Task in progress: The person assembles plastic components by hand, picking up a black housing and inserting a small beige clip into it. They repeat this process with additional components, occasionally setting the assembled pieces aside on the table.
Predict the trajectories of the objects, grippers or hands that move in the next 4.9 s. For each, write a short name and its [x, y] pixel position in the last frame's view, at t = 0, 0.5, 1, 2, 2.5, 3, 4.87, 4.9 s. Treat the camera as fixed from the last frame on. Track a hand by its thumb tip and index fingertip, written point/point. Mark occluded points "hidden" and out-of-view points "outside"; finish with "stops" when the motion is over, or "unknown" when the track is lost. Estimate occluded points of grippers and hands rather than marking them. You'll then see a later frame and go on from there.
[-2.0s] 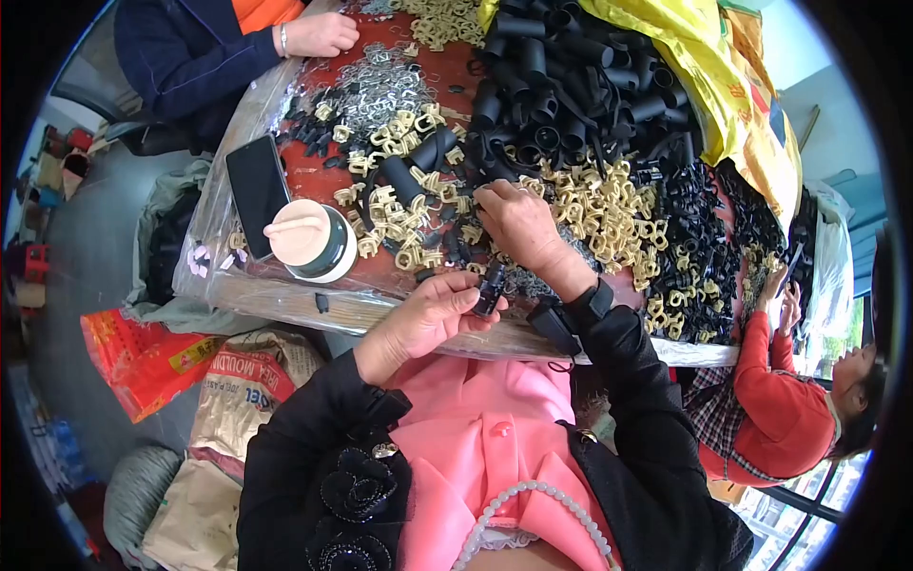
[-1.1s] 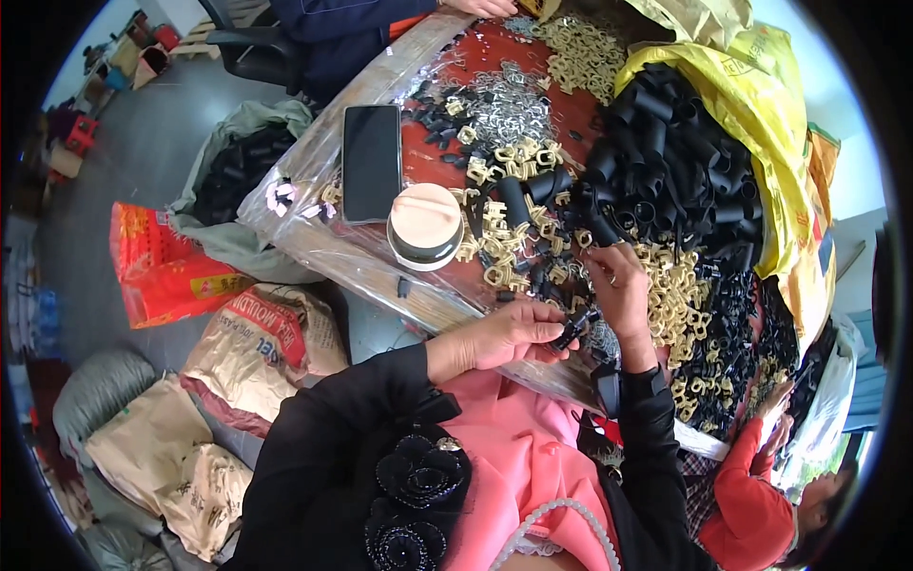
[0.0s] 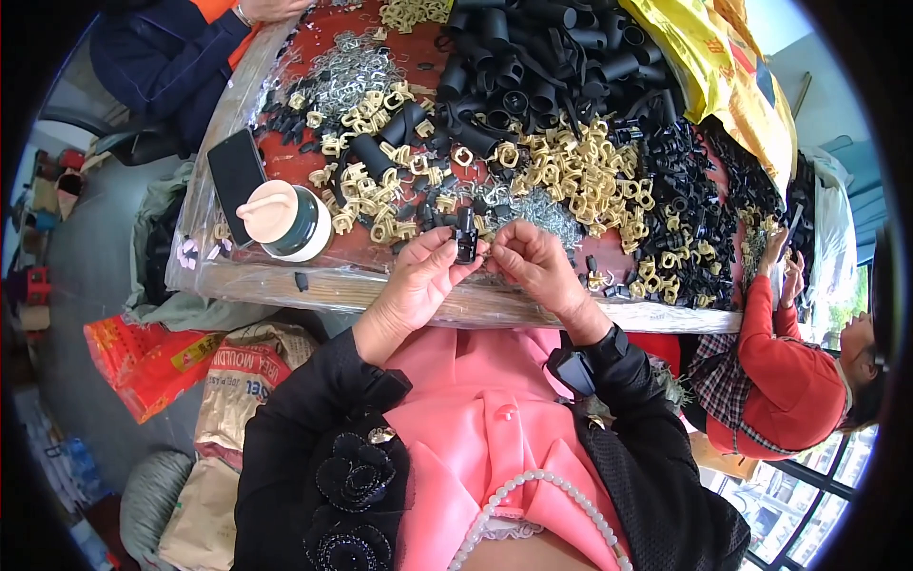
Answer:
small black plastic inner housing: [466, 236] [475, 250] [497, 246] [490, 266] [507, 268] stops
small metal U-shaped spring: [486, 253] hidden hidden [517, 276] hidden hidden [503, 274] [503, 274]
left hand: [452, 246]/[468, 235] [459, 261]/[468, 247] [476, 262]/[489, 254] [477, 278]/[489, 268] [491, 277]/[503, 268] [488, 274]/[505, 271] [491, 271]/[501, 262] [492, 272]/[501, 262]
right hand: [496, 250]/[499, 254] [508, 262]/[511, 262] [506, 267]/[516, 267] [519, 288]/[530, 274] [514, 287]/[521, 270] [507, 291]/[514, 272] [511, 297]/[513, 279] [510, 298]/[514, 279]

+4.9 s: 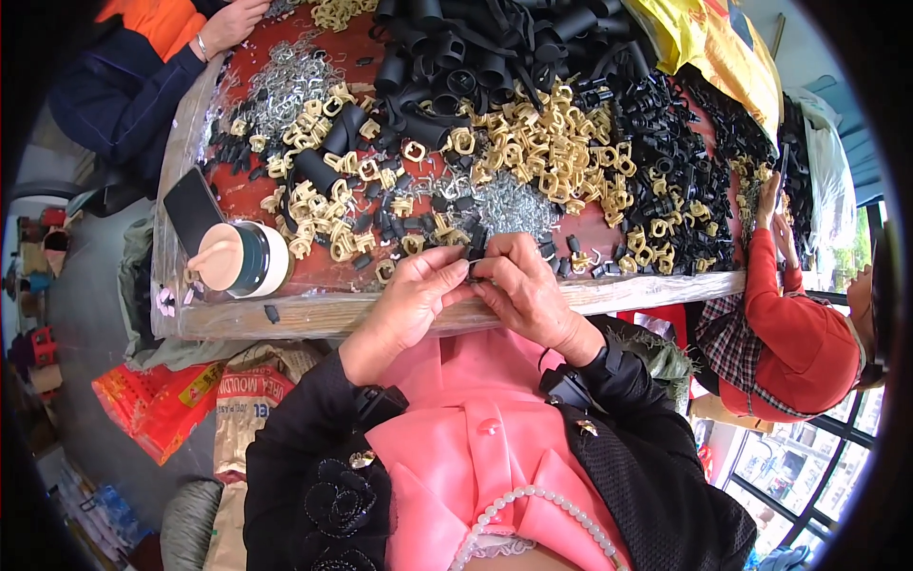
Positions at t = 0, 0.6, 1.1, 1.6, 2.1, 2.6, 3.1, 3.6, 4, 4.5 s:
small black plastic inner housing: [475, 251] [470, 243] [458, 230] [464, 231] [474, 246] [490, 256] [489, 247] [489, 268] [486, 252] [487, 253]
left hand: [460, 263]/[471, 249] [450, 248]/[465, 239] [442, 239]/[463, 227] [445, 243]/[467, 232] [454, 257]/[470, 246] [474, 267]/[487, 257] [476, 256]/[488, 250] [477, 265]/[488, 263] [472, 253]/[481, 245] [471, 256]/[480, 248]
right hand: [484, 288]/[484, 268] [490, 268]/[496, 259] [475, 274]/[480, 266] [472, 270]/[477, 263] [502, 272]/[505, 265] [499, 280]/[499, 269] [498, 269]/[499, 263] [571, 233]/[573, 213] [560, 222]/[565, 214] [562, 225]/[566, 219]

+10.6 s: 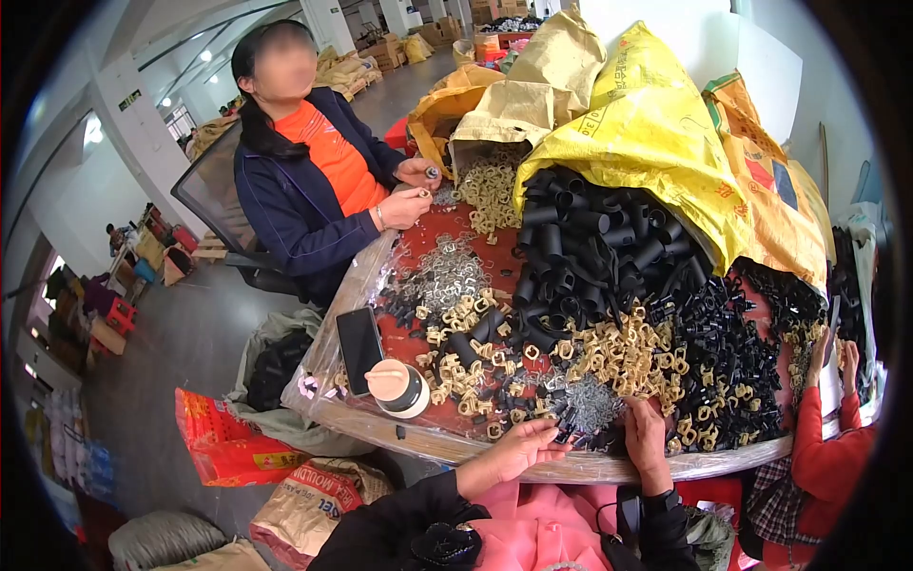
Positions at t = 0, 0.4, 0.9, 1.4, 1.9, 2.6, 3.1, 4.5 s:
small metal U-shaped spring: hidden hidden hidden hidden [608, 408] [592, 420] [586, 429] hidden
right hand: [630, 413]/[629, 402] [636, 411]/[633, 405] [634, 408]/[634, 401] [627, 410]/[626, 406] [610, 415]/[608, 405] [596, 423]/[598, 414] [588, 430]/[591, 433] [579, 448]/[589, 442]

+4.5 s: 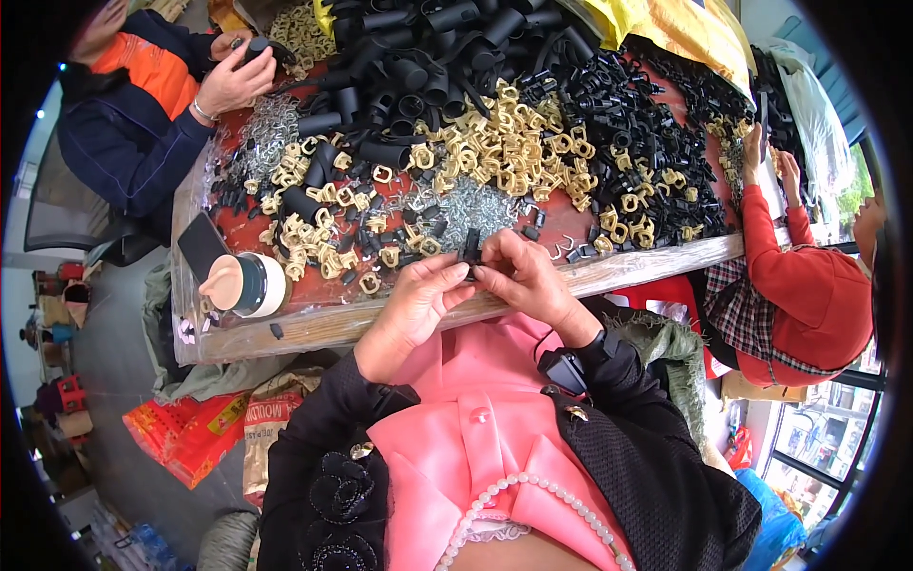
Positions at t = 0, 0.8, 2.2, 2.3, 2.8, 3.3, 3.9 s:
small black plastic inner housing: [471, 253] [426, 233] [454, 245] [456, 247] [465, 284] [464, 318] [459, 258]
beige plastic ring clip: hidden hidden [477, 251] [482, 253] [478, 277] [475, 312] [456, 272]
left hand: [456, 265]/[465, 258] [430, 249]/[420, 223] [441, 261]/[449, 242] [442, 262]/[450, 246] [448, 272]/[462, 276] [458, 297]/[471, 309] [449, 274]/[459, 270]
right hand: [480, 274]/[491, 264] [476, 269]/[483, 263] [471, 257]/[471, 244] [476, 257]/[479, 244] [493, 288]/[483, 259] [492, 321]/[465, 298] [541, 219]/[543, 205]

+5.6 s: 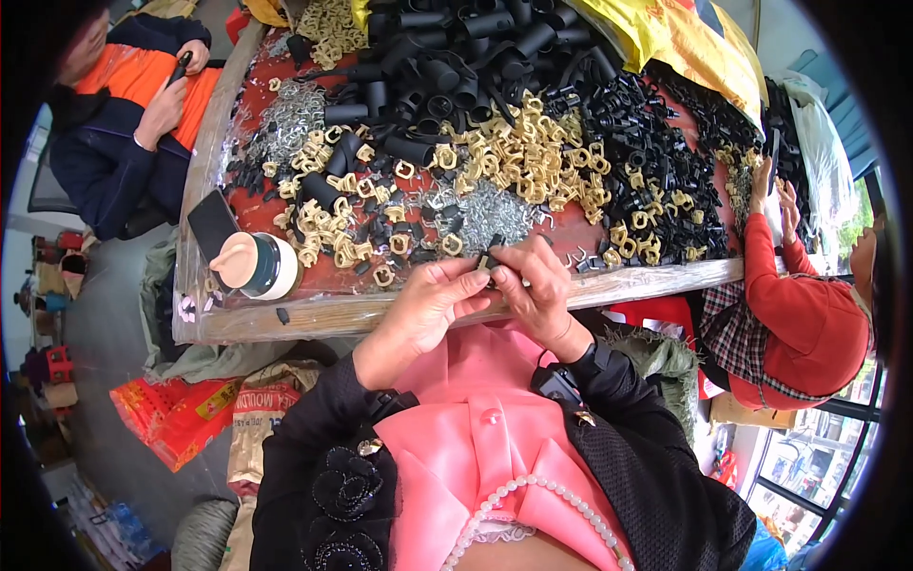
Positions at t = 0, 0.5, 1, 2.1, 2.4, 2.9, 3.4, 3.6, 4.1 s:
small black plastic inner housing: [491, 257] [414, 245] [405, 238] [443, 287] [450, 294] [456, 278] [462, 261] [469, 261] [473, 249]
beige plastic ring clip: [484, 266] [439, 258] [400, 251] [442, 284] [449, 290] hidden hidden hidden hidden
black plastic tube shell: [408, 150] [408, 150] [405, 149] [479, 286] [480, 295] [484, 295] [489, 289] [495, 288] [495, 276]
left hand: [477, 271]/[489, 260] [410, 255]/[428, 242] [392, 254]/[407, 234] [445, 288]/[454, 273] [453, 293]/[459, 279] [457, 274]/[463, 261] [473, 288]/[466, 247] [475, 286]/[466, 245] [473, 272]/[470, 233]
right hand: [495, 268]/[499, 249] [429, 258]/[422, 238] [425, 160]/[420, 137] [474, 255]/[462, 256] [469, 263]/[461, 263] [513, 265]/[452, 254] [544, 287]/[460, 240] [556, 283]/[467, 235] [555, 263]/[476, 222]

